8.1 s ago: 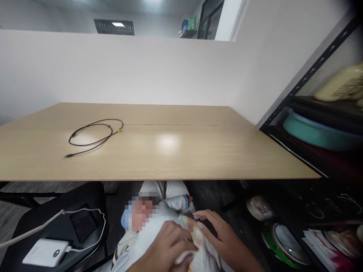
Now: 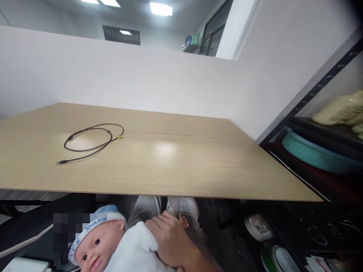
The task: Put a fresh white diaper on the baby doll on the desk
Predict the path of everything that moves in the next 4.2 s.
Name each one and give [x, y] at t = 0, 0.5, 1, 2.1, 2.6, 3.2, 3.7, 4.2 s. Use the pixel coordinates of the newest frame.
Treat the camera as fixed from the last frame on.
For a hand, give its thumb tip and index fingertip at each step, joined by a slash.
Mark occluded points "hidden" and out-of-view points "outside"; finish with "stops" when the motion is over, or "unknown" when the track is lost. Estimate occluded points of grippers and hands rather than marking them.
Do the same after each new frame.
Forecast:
baby doll in white outfit: [136, 253] [146, 258] [190, 255] [169, 163] [170, 149] [168, 135] [168, 133] [167, 130]
left hand: [154, 249]/[168, 232] [159, 244]/[166, 233] [136, 255]/[132, 216] [152, 154]/[150, 150] [151, 140]/[153, 135] [153, 128]/[153, 123] [145, 130]/[143, 125] [143, 129]/[143, 124]
right hand: [155, 234]/[149, 235] [177, 242]/[166, 234] [229, 234]/[219, 213] [191, 153]/[191, 152] [187, 143]/[187, 141] [182, 130]/[183, 130] [189, 134]/[190, 131] [191, 134]/[192, 130]

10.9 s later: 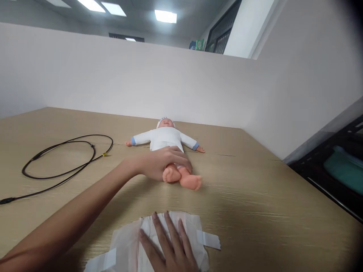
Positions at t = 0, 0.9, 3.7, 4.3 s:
baby doll in white outfit: [166, 142] [156, 128] [156, 125] [161, 127]
white diaper: [159, 249] [159, 217] hidden [162, 182]
left hand: [177, 177]/[191, 176] [176, 153]/[186, 142] [172, 143]/[181, 134] [172, 151]/[179, 139]
right hand: [148, 251]/[140, 231] [144, 186]/[147, 169] unknown

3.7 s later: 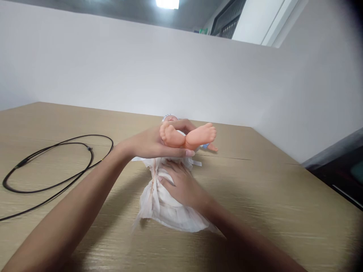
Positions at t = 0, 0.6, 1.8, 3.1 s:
baby doll in white outfit: [173, 134] [176, 134] [173, 146] [174, 159]
white diaper: hidden [172, 196] [173, 195] [178, 225]
left hand: [194, 157]/[207, 145] [193, 167]/[200, 149] [145, 209]/[157, 193] [143, 258]/[162, 246]

